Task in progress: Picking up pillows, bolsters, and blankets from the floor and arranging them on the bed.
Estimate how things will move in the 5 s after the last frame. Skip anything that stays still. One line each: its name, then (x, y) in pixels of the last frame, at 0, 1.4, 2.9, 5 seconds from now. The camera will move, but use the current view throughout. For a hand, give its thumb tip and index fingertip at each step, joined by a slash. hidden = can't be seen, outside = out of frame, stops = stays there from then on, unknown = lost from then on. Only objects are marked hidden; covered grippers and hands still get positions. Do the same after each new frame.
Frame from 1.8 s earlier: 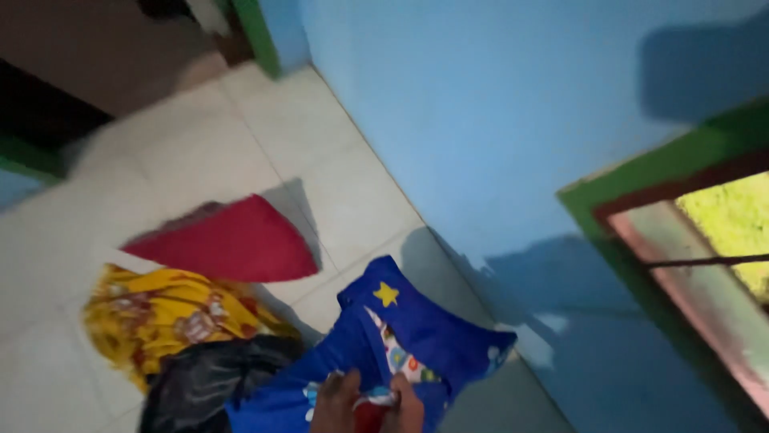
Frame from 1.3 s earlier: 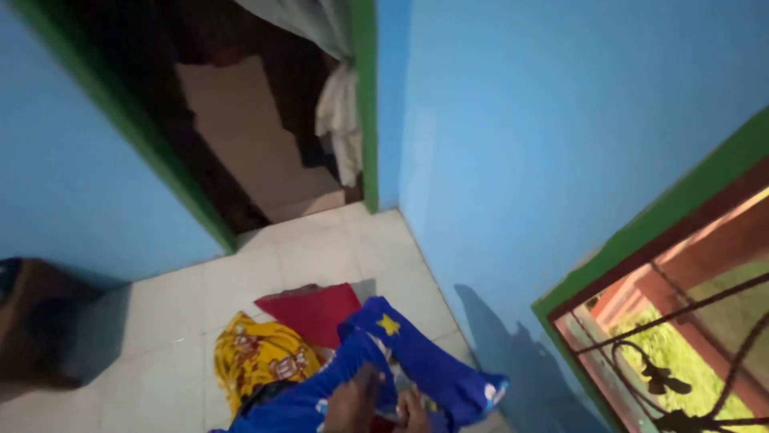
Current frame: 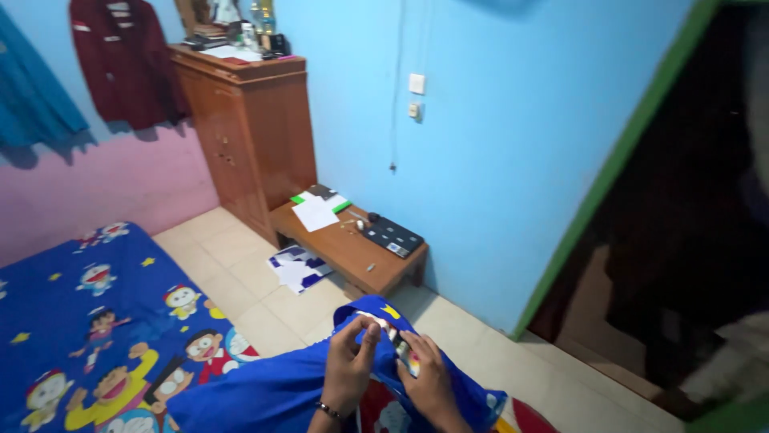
blue cartoon-print pillow: (348, 385) (253, 175) (195, 125) (110, 246)
left hand: (378, 328)/(383, 337) (232, 156)/(236, 163) (181, 151)/(181, 157) (50, 271)/(42, 283)
right hand: (401, 366)/(406, 334) (250, 157)/(257, 167) (173, 121)/(172, 126) unknown

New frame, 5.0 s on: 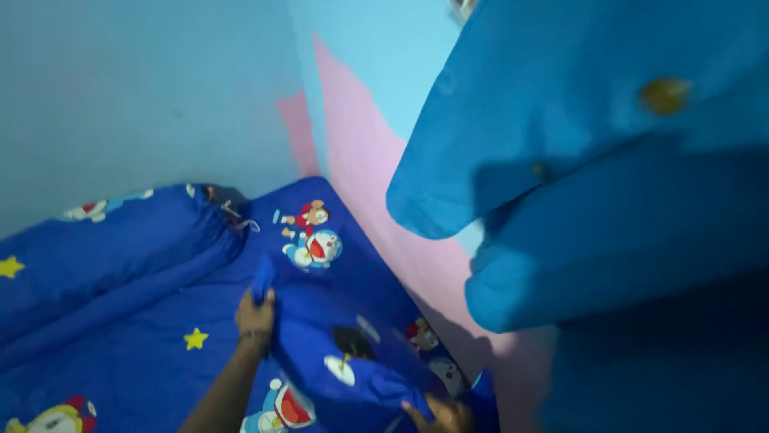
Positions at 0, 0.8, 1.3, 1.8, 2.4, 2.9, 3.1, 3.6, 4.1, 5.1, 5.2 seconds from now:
blue cartoon-print pillow: (348, 355) (342, 291) (342, 286) (353, 277) (351, 267) (337, 245) (337, 245) (337, 245) hidden hidden hidden
left hand: (271, 289)/(257, 284) (352, 331)/(327, 304) (328, 325)/(298, 320) (341, 309)/(310, 294) (365, 327)/(336, 284) (314, 332)/(281, 284) (242, 346)/(177, 288) unknown

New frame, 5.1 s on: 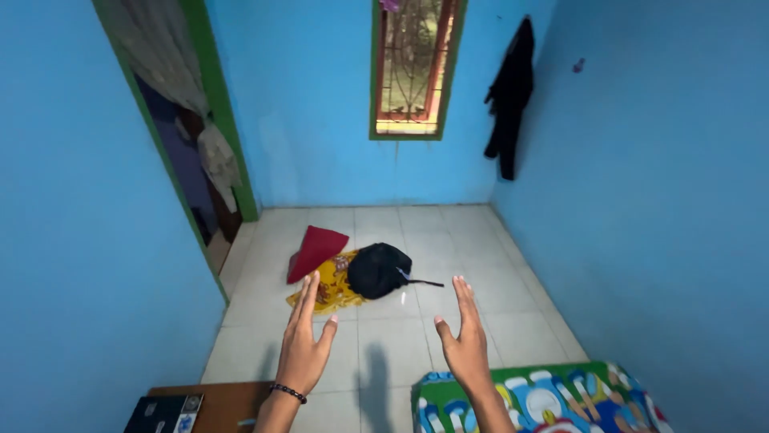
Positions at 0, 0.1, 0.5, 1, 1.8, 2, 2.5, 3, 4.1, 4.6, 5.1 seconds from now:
red fuzzy pillow: (316, 250) (316, 250) (316, 250) (316, 250) (316, 250) (316, 250) (316, 250) (359, 241) hidden (409, 182) (436, 228)
left hand: (333, 318)/(311, 270) (337, 290)/(317, 247) (331, 226)/(312, 200) (330, 174)/(317, 154) (323, 150)/(313, 145) (327, 171)/(317, 168) (335, 200)/(325, 198) (349, 227)/(334, 220) unknown
right hand: (438, 319)/(456, 276) (428, 289)/(443, 249) (405, 218)/(417, 188) (376, 170)/(385, 147) (352, 141)/(362, 129) (355, 148)/(364, 137) (351, 190)/(358, 181) (352, 220)/(363, 207) unknown

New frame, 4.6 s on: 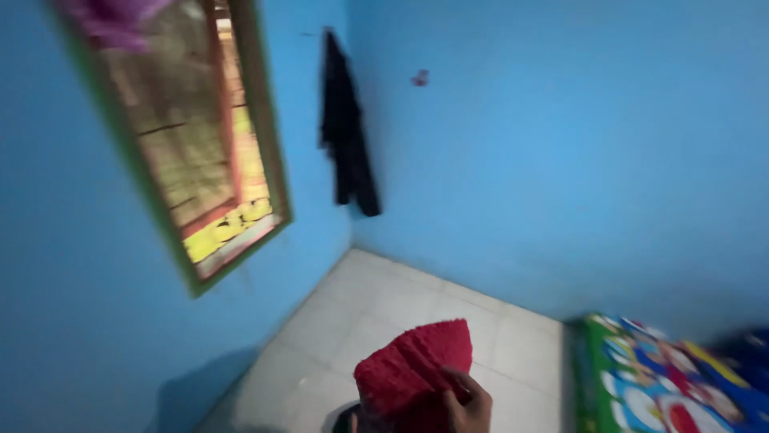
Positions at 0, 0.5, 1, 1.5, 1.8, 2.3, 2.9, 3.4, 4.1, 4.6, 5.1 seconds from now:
red fuzzy pillow: (415, 373) outside outside outside outside outside hidden hidden hidden hidden outside
right hand: (450, 390)/(448, 369) outside outside outside outside unknown

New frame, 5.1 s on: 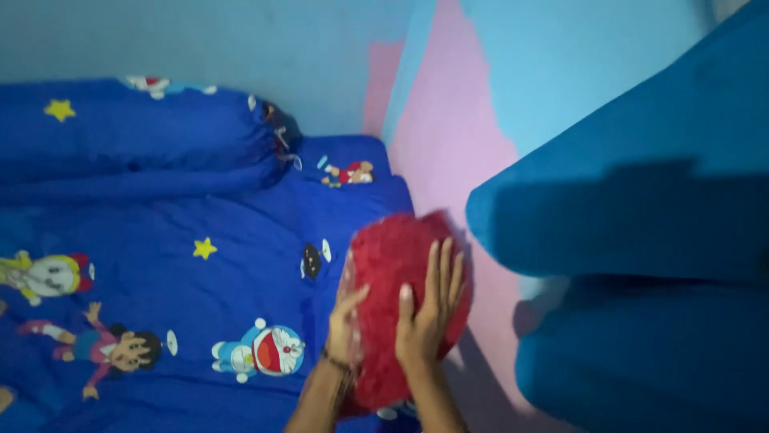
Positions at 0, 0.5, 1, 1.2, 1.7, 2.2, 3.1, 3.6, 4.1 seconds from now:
red fuzzy pillow: (400, 301) (376, 232) (373, 242) (373, 242) (373, 242) hidden hidden hidden hidden
left hand: (361, 288)/(350, 253) (369, 317)/(350, 276) (353, 297)/(335, 266) (321, 286)/(298, 250) (144, 364)/(77, 337) outside unknown
right hand: (399, 282)/(432, 244) (374, 288)/(382, 257) (361, 292)/(377, 253) (347, 282)/(371, 242) (285, 309)/(303, 256) outside unknown

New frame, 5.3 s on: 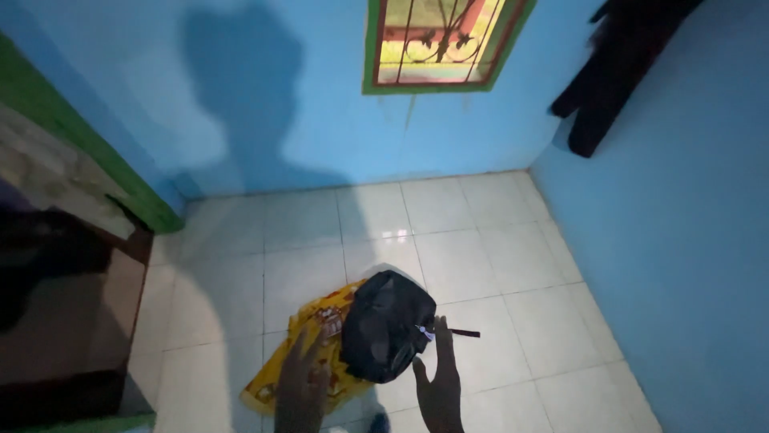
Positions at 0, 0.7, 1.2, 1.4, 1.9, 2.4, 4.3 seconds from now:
yellow bear-print blanket: (310, 346) (310, 346) (310, 346) (310, 346) (349, 311) (348, 300) (539, 257)
black backpack: (388, 326) (388, 326) (388, 326) (388, 326) (417, 274) (442, 285) hidden
left hand: (328, 365)/(321, 331) (350, 316)/(333, 302) (368, 325)/(356, 305) (369, 324)/(355, 302) (352, 318)/(351, 323) (355, 301)/(346, 305) (466, 265)/(479, 259)
right hand: (416, 359)/(443, 317) (370, 305)/(381, 283) (370, 318)/(383, 294) (376, 319)/(381, 297) (421, 326)/(410, 307) (436, 355)/(435, 332) (556, 266)/(565, 238)

